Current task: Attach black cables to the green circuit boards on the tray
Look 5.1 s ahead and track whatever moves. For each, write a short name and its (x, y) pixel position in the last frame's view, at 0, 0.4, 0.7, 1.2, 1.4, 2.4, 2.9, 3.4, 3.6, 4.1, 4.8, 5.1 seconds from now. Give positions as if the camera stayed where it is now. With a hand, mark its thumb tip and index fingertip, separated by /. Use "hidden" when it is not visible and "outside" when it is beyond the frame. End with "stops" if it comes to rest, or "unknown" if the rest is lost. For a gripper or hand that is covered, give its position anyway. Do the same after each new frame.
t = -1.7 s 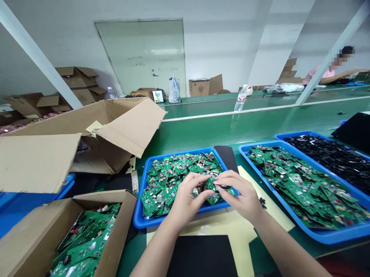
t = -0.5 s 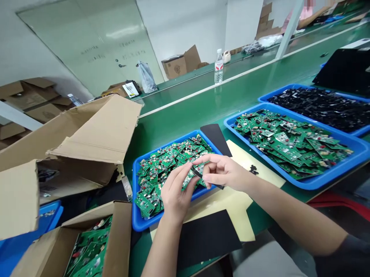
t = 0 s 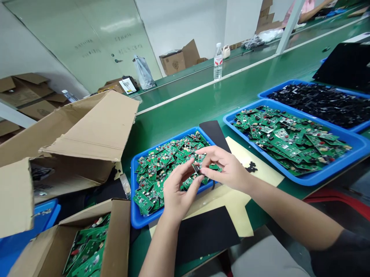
small green circuit board: (196, 169) (197, 172) (197, 176) (196, 179) (197, 177) (191, 169) (189, 167) (189, 165) (193, 156) hidden hidden hidden
left hand: (201, 178)/(195, 159) (198, 178)/(201, 163) (198, 176)/(202, 169) (200, 176)/(203, 176) (198, 175)/(202, 176) (189, 165)/(189, 161) (185, 167)/(186, 164) (185, 166)/(186, 163) (185, 165)/(183, 158) (186, 169)/(189, 165) (187, 170)/(192, 166) (188, 170)/(194, 166)
right hand: (202, 171)/(196, 157) (203, 172)/(191, 163) (202, 172)/(188, 167) (203, 173)/(188, 169) (201, 174)/(187, 169) (195, 173)/(199, 175) (191, 170)/(196, 170) (192, 168)/(195, 171) (194, 153)/(198, 154) (261, 98)/(266, 95) (254, 98)/(259, 95) (256, 98)/(259, 95)

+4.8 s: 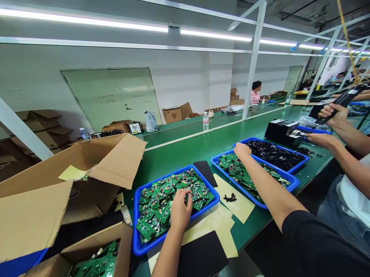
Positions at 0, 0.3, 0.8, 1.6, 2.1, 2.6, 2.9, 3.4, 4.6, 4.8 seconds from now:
small green circuit board: hidden hidden (237, 137) (199, 163) (186, 181) (187, 191) (204, 164) hidden hidden hidden
left hand: (189, 195)/(193, 193) (190, 195)/(194, 194) (190, 195)/(194, 194) (196, 198)/(188, 184) (189, 192)/(191, 187) (191, 194)/(193, 191) (188, 192)/(186, 185) (186, 199)/(190, 197) (184, 190)/(185, 196) (186, 192)/(186, 198)
right hand: (233, 147)/(236, 146) (234, 147)/(236, 146) (235, 138)/(237, 135) (201, 156)/(200, 146) (188, 167)/(185, 157) (192, 187)/(188, 189) (211, 162)/(213, 163) (237, 151)/(240, 150) (191, 184)/(191, 184) (191, 186)/(192, 188)

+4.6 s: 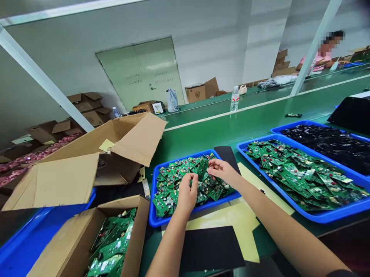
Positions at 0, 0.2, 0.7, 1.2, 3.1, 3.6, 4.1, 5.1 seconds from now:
small green circuit board: (203, 168) (202, 172) (204, 182) (205, 179) (187, 177) (187, 180) (188, 176) (194, 178)
left hand: (198, 176)/(199, 182) (200, 178)/(200, 184) (205, 189)/(205, 188) (200, 184)/(202, 184) (193, 173)/(188, 175) (192, 174)/(187, 177) (195, 176)/(189, 174) (204, 178)/(199, 185)
right hand: (207, 170)/(207, 170) (207, 173)/(207, 174) (208, 184)/(204, 176) (210, 170)/(212, 174) unknown

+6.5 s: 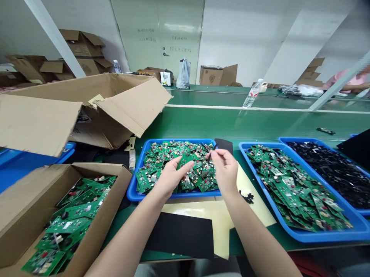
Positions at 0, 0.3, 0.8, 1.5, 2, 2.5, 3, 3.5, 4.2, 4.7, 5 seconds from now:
small green circuit board: (187, 163) (189, 168) (192, 168) (192, 168) (192, 167) (192, 167) (192, 166) (194, 167) (192, 166) (193, 166) (198, 163)
thin black strip: (210, 155) (202, 166) (202, 170) (202, 170) (202, 170) (202, 170) (203, 170) (206, 167) (217, 160) (205, 162) (203, 158)
left hand: (195, 162)/(192, 163) (194, 162)/(193, 168) (195, 166)/(193, 170) (196, 163)/(192, 172) (193, 164)/(191, 170) (193, 163)/(191, 171) (193, 164)/(192, 172) (194, 163)/(191, 172) (194, 162)/(190, 173) (194, 161)/(195, 173) (199, 166)/(202, 162)
right hand: (211, 154)/(209, 156) (200, 165)/(198, 169) (199, 167)/(198, 172) (199, 166)/(199, 173) (199, 166)/(198, 172) (198, 166)/(198, 172) (198, 166)/(198, 172) (200, 163)/(199, 167) (209, 156)/(209, 155) (197, 161)/(197, 161) (205, 156)/(201, 152)

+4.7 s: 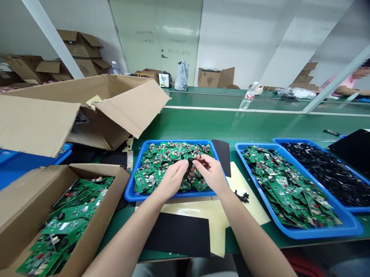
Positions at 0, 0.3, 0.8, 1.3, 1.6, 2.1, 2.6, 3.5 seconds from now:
thin black strip: (201, 162) (199, 159) (199, 158) (197, 158) (195, 155) (197, 158) (197, 170) (194, 166)
left hand: (190, 161)/(192, 174) (196, 167)/(198, 163) (197, 171)/(195, 163) (196, 168)/(194, 162) (195, 168)/(193, 162) (197, 171)/(193, 167) (188, 166)/(190, 158) (196, 174)/(192, 167)
right hand: (194, 162)/(194, 162) (201, 157)/(198, 153) (198, 162)/(198, 164) (197, 165)/(195, 161) (196, 165)/(193, 161) (198, 164)/(193, 165) (197, 162)/(194, 174) (194, 170)/(198, 179)

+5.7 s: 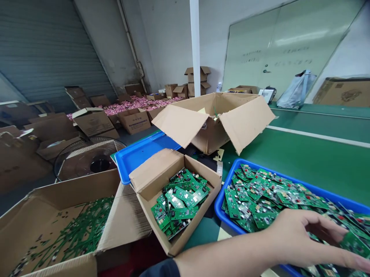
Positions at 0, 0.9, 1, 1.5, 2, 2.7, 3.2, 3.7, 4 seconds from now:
small green circuit board: hidden hidden hidden (355, 229) (360, 234) outside outside outside outside
left hand: outside/(342, 248) outside/(349, 235) outside/(354, 232) outside/(358, 223) outside/(366, 230) outside outside outside outside

